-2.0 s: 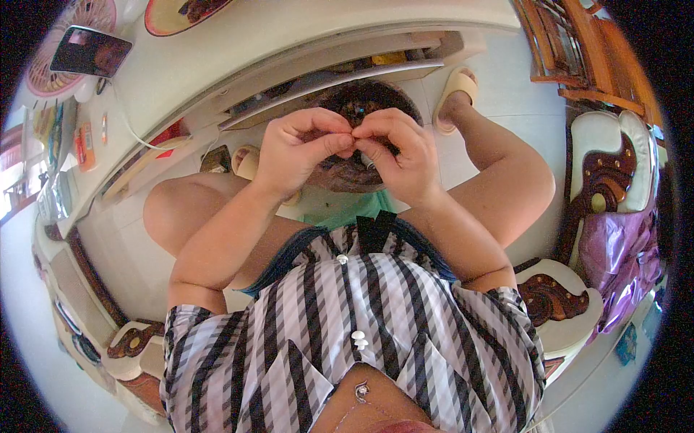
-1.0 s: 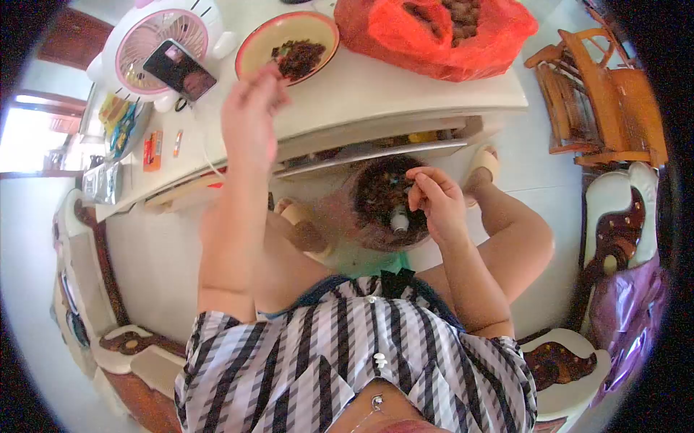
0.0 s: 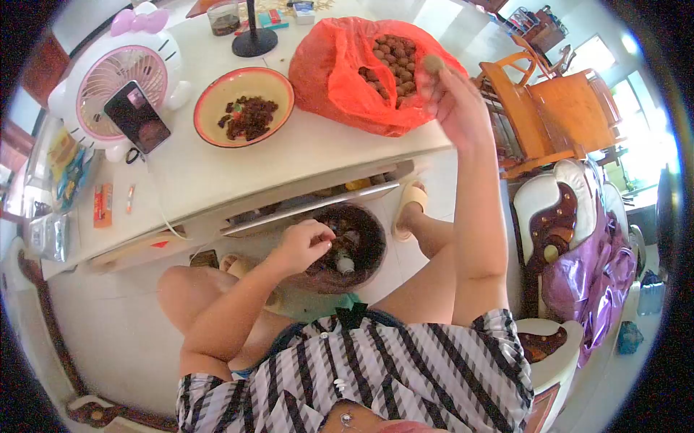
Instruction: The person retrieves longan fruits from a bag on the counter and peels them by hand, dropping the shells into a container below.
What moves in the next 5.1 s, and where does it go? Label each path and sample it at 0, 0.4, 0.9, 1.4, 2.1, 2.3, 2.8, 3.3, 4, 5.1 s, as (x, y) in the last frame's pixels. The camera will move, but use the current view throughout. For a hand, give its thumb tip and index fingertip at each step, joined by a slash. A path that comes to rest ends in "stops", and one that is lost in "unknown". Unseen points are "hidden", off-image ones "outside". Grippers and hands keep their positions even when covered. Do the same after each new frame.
brown dried longan: (432, 64) (342, 229) (335, 235) (336, 229) (326, 227) (326, 243) (332, 258) (319, 262) (342, 249) (334, 249)
left hand: (330, 243)/(332, 235) (341, 242)/(343, 225) (342, 248)/(343, 227) (336, 242)/(336, 218) (323, 240)/(325, 227) (323, 253)/(325, 239) (329, 271)/(329, 260) (315, 275)/(311, 261) (334, 256)/(334, 243) (329, 260)/(327, 255)
right hand: (444, 72)/(425, 68) (352, 219)/(338, 231) (335, 230)/(329, 233) (338, 232)/(338, 224) (332, 230)/(329, 233) (333, 246)/(327, 248) (342, 260)/(334, 259) (327, 261)/(330, 244) (346, 256)/(344, 241) (339, 257)/(340, 243)

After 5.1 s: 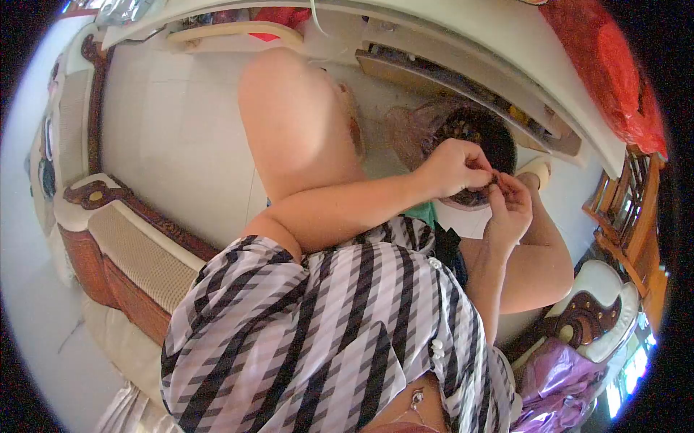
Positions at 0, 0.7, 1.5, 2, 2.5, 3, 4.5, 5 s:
brown dried longan: (496, 176) (479, 184) (480, 181) (489, 190) (486, 186) (489, 182) (482, 193) (484, 188)
left hand: (487, 184)/(485, 176) (473, 184)/(472, 179) (474, 183)/(474, 176) (485, 185)/(484, 184) (479, 186)/(477, 183) (482, 186)/(480, 181) (476, 190)/(474, 187) (477, 191)/(479, 182)
right hand: (492, 187)/(503, 175) (481, 192)/(488, 178) (483, 190)/(490, 179) (492, 194)/(492, 181) (486, 196)/(492, 184) (490, 192)/(492, 181) (485, 203)/(487, 190) (487, 197)/(493, 187)

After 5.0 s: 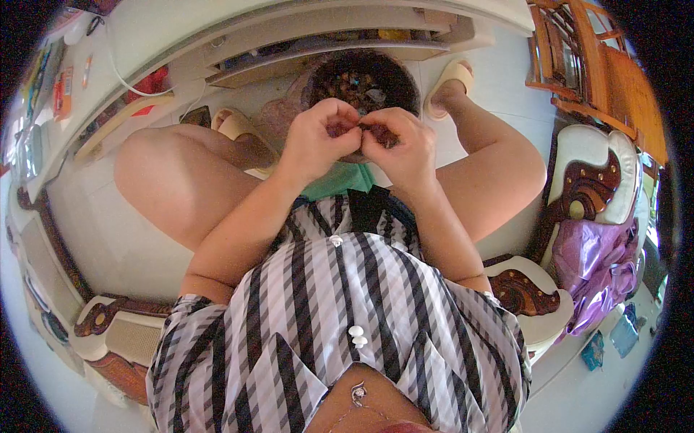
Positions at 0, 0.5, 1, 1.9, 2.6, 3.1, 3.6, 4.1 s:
brown dried longan: (361, 126) (367, 133) (374, 131) (364, 131) (361, 134) (366, 125) (372, 126) (366, 105)
left hand: (358, 133)/(355, 123) (356, 133)/(357, 130) (362, 128)/(365, 128) (358, 133)/(357, 132) (357, 135)/(352, 133) (360, 132)/(361, 121) (352, 125)/(359, 126) (336, 96)/(362, 97)
right hand: (368, 133)/(369, 120) (374, 135)/(368, 127) (381, 127)/(381, 115) (371, 139)/(372, 125) (366, 142)/(371, 133) (371, 130)/(375, 119) (384, 118)/(375, 114) (395, 105)/(391, 94)

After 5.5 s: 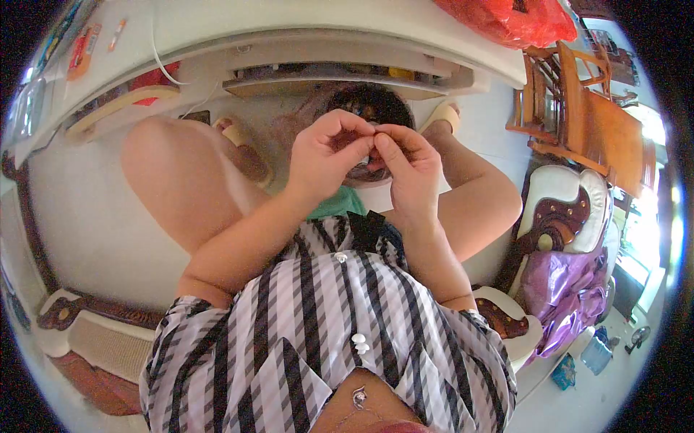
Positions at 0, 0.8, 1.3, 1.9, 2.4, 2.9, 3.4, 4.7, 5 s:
brown dried longan: hidden hidden hidden (483, 105) (384, 146) (389, 154) (390, 147) (383, 132) (382, 132)
left hand: (369, 140)/(368, 130) (371, 131)/(375, 128) (377, 147)/(385, 139) (384, 141)/(390, 129) (385, 156)/(386, 137) (400, 175)/(399, 139) (388, 155)/(392, 134) (374, 134)/(379, 125) (371, 128)/(378, 121)
right hand: (383, 138)/(377, 130) outside (528, 8)/outside (502, 83)/(476, 107) (394, 125)/(376, 145) (401, 136)/(384, 159) (404, 131)/(374, 142) (392, 138)/(390, 131) (393, 146)/(394, 128)

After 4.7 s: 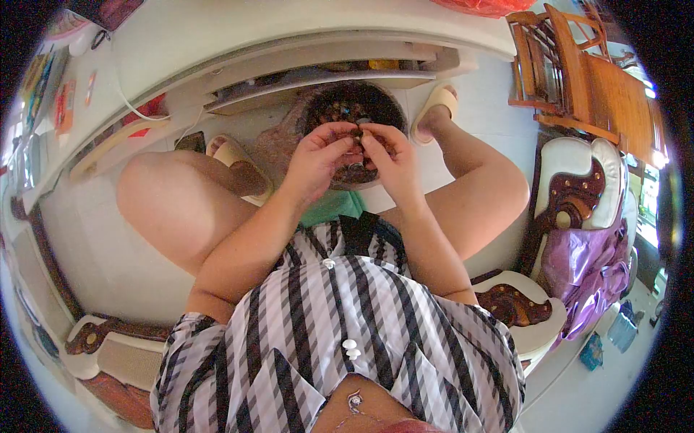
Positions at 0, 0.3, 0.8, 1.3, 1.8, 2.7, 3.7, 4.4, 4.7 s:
right hand: (367, 140)/(366, 131) (367, 148)/(365, 129) (363, 151)/(363, 135) (369, 146)/(370, 130) (366, 150)/(366, 134) (366, 151)/(364, 136) (366, 144)/(364, 131) (354, 136)/(353, 124) (357, 136)/(361, 124)

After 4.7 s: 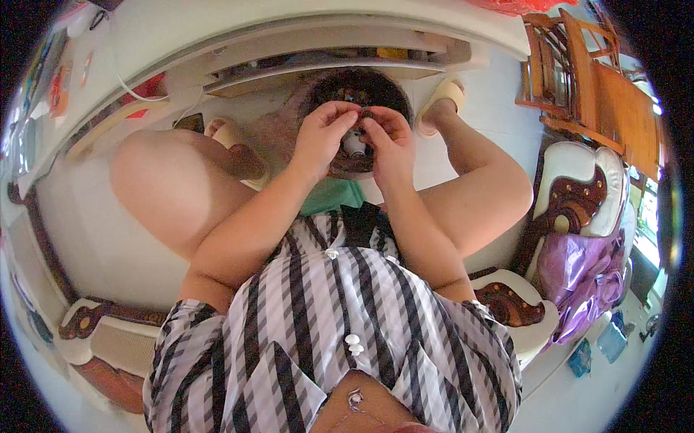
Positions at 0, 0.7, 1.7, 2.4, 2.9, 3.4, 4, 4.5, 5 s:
brown dried longan: (363, 115) (369, 121) (369, 128) (364, 136) (369, 129) (373, 125) (366, 134) (371, 138) (366, 136)
left hand: (356, 117)/(357, 107) (358, 122)/(358, 116) (363, 135)/(363, 126) (359, 143)/(357, 134) (359, 137)/(360, 128) (364, 134)/(365, 122) (360, 141)/(361, 128) (362, 147)/(363, 135) (361, 138)/(359, 130)
right hand: (368, 122)/(373, 111) (373, 130)/(373, 118) (374, 138)/(378, 126) (371, 144)/(373, 135) (375, 133)/(376, 128) (379, 131)/(383, 124) (372, 139)/(374, 133) (381, 138)/(382, 130) (375, 143)/(376, 134)

